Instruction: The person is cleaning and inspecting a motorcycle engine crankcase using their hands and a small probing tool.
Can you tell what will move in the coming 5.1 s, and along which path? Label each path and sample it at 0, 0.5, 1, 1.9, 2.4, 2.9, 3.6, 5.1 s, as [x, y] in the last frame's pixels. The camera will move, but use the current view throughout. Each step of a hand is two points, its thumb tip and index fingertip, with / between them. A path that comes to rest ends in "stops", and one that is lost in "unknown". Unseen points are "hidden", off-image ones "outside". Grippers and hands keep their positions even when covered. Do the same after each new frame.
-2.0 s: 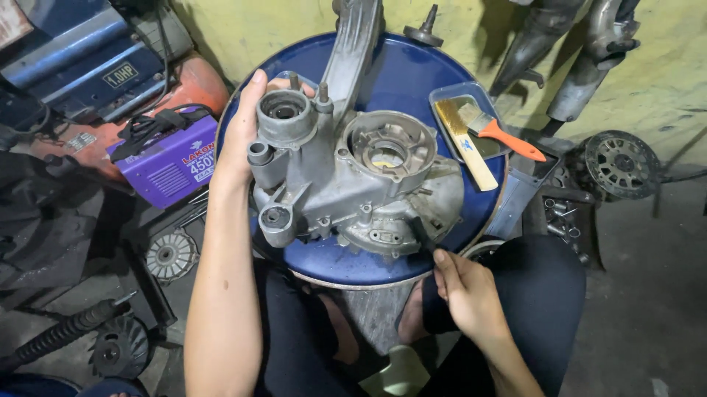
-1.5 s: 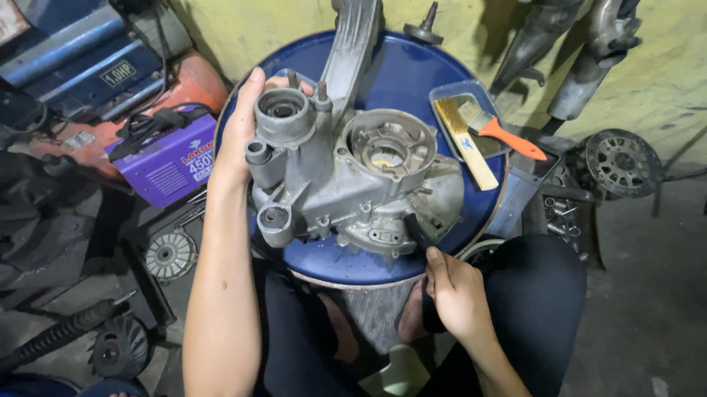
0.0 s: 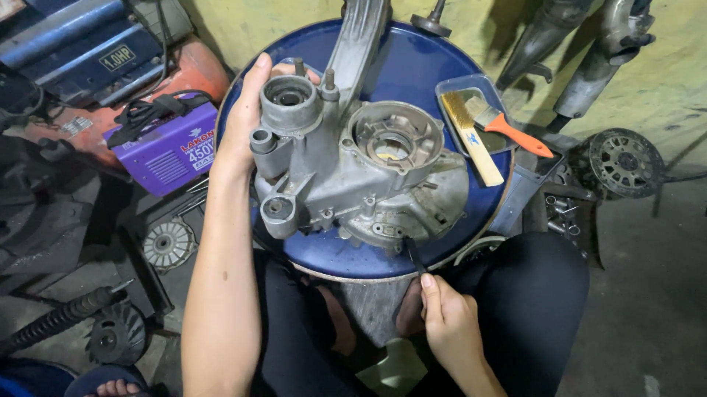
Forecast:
small black cleaning brush: [418, 262] [427, 246] [417, 225] [426, 212] [410, 214] [401, 218] [387, 228] [375, 248]
right hand: [429, 280]/[426, 309] [440, 263]/[443, 286] [421, 236]/[441, 256] [437, 215]/[468, 214] [418, 212]/[454, 225] [404, 217]/[451, 230] [395, 233]/[422, 243] [366, 262]/[386, 307]

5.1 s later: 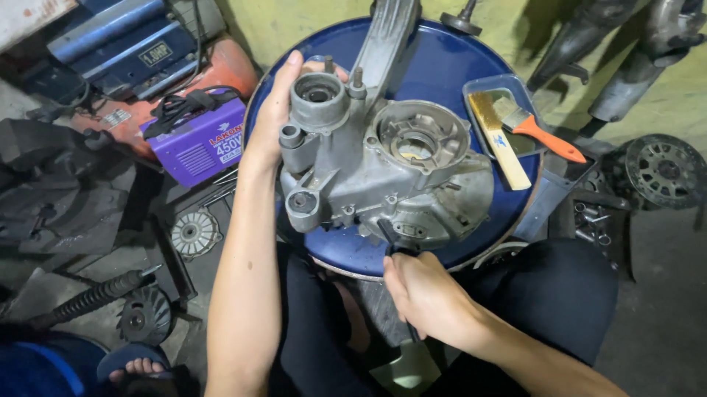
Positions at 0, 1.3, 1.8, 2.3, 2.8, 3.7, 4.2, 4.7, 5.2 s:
small black cleaning brush: [392, 245] [390, 239] [425, 206] [402, 213] [409, 212] [410, 211] [438, 209] [430, 211] [422, 213]
right hand: [382, 258]/[400, 304] [397, 253]/[412, 261] [437, 197]/[448, 214] [411, 204]/[424, 209] [421, 200]/[427, 208] [418, 203]/[426, 210] [453, 203]/[454, 209] [441, 210]/[444, 209] [430, 213]/[445, 214]

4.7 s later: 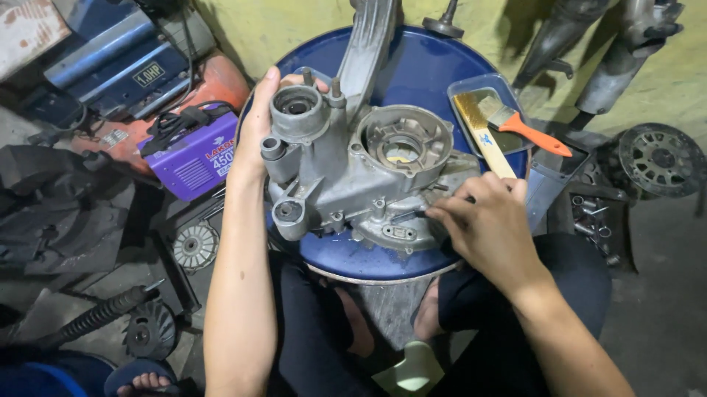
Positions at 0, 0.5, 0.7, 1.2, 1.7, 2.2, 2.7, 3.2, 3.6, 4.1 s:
small black cleaning brush: [418, 214] [410, 216] [423, 212] [429, 220] [380, 232] [428, 242] [431, 245] [407, 250] [418, 261] [417, 261]
right hand: [428, 212]/[432, 211] [417, 215]/[433, 216] [429, 212]/[439, 215] [441, 212]/[447, 219] [393, 237]/[407, 239] [435, 248]/[455, 240] [445, 252]/[469, 256] [417, 256]/[444, 269] [430, 271]/[450, 285] [434, 270]/[457, 293]

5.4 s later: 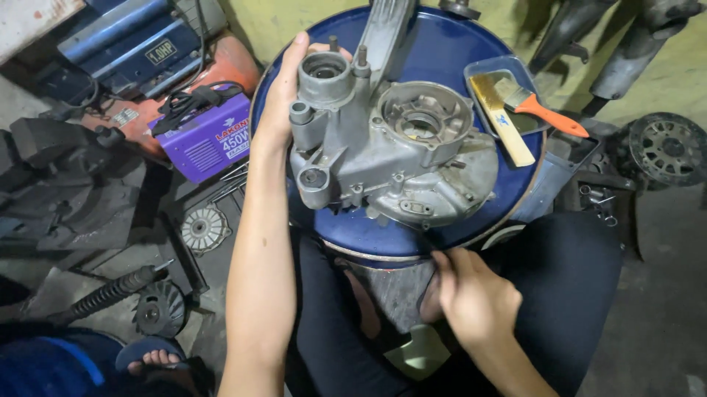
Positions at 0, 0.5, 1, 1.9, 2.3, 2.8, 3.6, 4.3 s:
small black cleaning brush: [426, 243] [424, 243] [390, 225] [426, 233] [469, 245] [474, 227] [492, 210] [481, 219]
right hand: [439, 261]/[449, 265] [439, 260]/[450, 266] [401, 240]/[419, 257] [443, 242]/[455, 254] [489, 244]/[491, 246] [483, 232]/[497, 237] [498, 212]/[524, 212] [489, 229]/[512, 230]

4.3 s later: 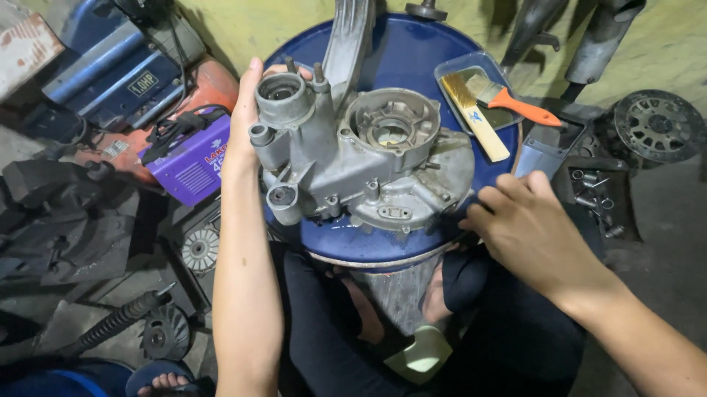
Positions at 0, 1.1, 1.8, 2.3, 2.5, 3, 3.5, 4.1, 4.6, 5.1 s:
small black cleaning brush: [456, 217] [441, 237] [449, 229] [454, 227] [413, 232] [423, 225] [425, 226] [457, 227] [428, 211] [426, 211]
right hand: [464, 227]/[487, 226] [454, 240]/[463, 235] [461, 232]/[473, 225] [468, 233]/[479, 227] [431, 235]/[443, 236] [440, 231]/[453, 230] [443, 231]/[455, 232] [485, 247]/[486, 229] [449, 237]/[446, 217] [446, 242]/[442, 225]

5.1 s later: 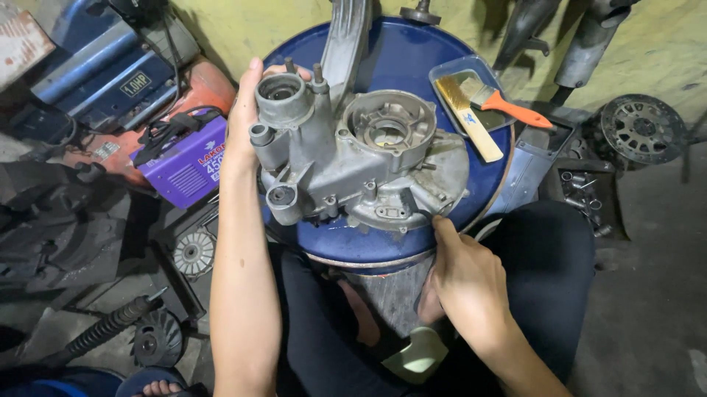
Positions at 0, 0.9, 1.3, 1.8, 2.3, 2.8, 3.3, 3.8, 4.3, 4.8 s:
small black cleaning brush: [422, 213] [420, 225] [426, 239] [421, 242] [421, 240] [427, 238] [440, 231] [451, 225] [448, 224] [437, 221]
right hand: [441, 243]/[437, 227] [438, 265]/[438, 237] [440, 282]/[443, 250] [428, 282]/[435, 253] [434, 280]/[436, 254] [444, 278]/[445, 251] [461, 267]/[455, 242] [473, 248]/[467, 231] [473, 250]/[466, 233] [459, 249]/[453, 231]

